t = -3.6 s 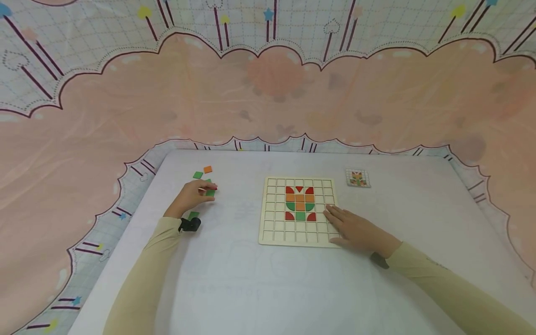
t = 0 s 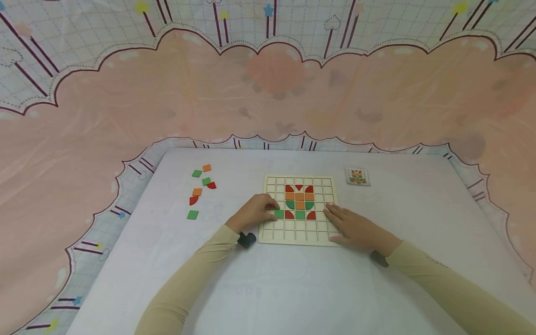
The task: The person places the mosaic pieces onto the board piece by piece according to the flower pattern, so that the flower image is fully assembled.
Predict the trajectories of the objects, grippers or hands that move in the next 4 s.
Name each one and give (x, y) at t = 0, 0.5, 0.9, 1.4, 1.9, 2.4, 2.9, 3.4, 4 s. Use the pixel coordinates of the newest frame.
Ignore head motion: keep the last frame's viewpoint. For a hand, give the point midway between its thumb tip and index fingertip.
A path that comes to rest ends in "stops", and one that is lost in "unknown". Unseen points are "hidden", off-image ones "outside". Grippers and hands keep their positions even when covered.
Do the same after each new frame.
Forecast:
green square tile: (193, 215) (193, 215) (193, 215) (193, 215) (193, 215) (196, 213) (200, 211) (202, 211) (210, 208)
left hand: (273, 214) (272, 214) (261, 207) (213, 203) (191, 212) (191, 214) (195, 212) (195, 211) (203, 210)

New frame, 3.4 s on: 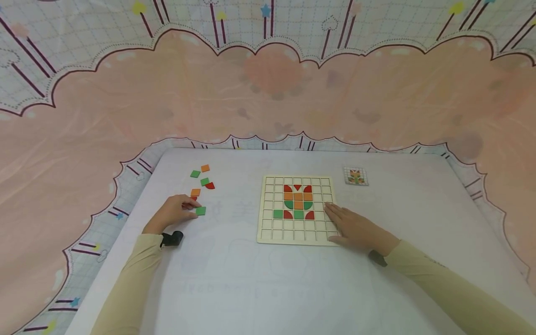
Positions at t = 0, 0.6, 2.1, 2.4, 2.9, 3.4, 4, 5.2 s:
green square tile: (200, 211) (208, 208) (293, 205) (306, 209) (317, 214) stops
left hand: (193, 212) (202, 210) (287, 207) (299, 210) (311, 215) (313, 216) (311, 215) (243, 183)

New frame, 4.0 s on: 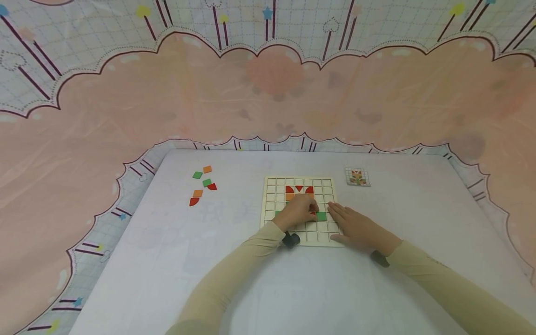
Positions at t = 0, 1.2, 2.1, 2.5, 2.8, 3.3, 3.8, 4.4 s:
green square tile: (207, 182) (207, 182) (207, 182) (207, 182) (207, 181) (207, 182) (208, 180) (237, 180)
left hand: (313, 216) (244, 184) (205, 175) (201, 181) (202, 184) (201, 184) (202, 181) (231, 182)

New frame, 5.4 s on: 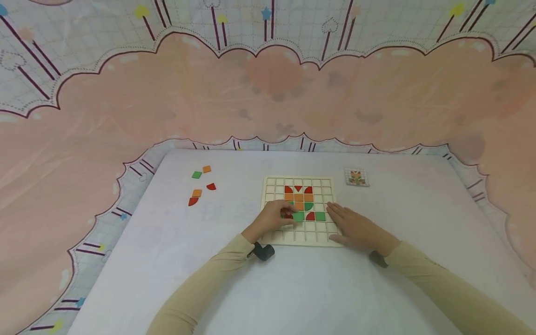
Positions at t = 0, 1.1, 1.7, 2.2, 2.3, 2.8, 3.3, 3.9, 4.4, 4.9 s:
left hand: (291, 219) (293, 226) (292, 225) (260, 196) (252, 192) (202, 186) (190, 193) stops

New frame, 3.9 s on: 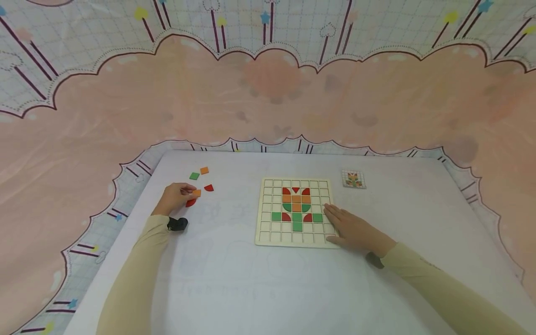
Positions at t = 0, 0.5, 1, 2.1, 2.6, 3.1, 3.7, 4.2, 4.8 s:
orange square tile: (196, 194) (197, 193) (196, 192) (263, 211) (281, 222) (286, 226) stops
left hand: (191, 194) (190, 195) (190, 194) (258, 212) (276, 223) (281, 228) (278, 228) (268, 215) (221, 177)

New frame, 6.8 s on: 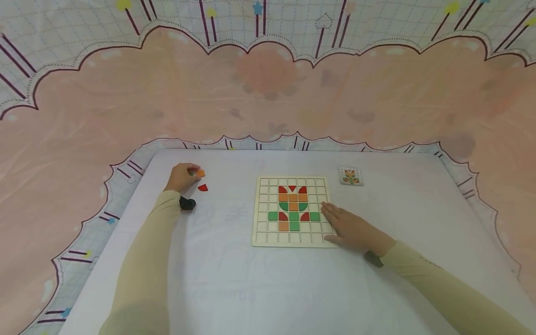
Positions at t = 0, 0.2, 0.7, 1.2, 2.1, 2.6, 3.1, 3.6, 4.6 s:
orange square tile: (201, 173) (201, 173) (205, 174) (206, 175) (232, 181) (260, 196) (286, 215) (301, 225) (305, 226)
left hand: (196, 173) (195, 174) (201, 175) (201, 176) (227, 182) (255, 196) (280, 215) (297, 226) (297, 227)

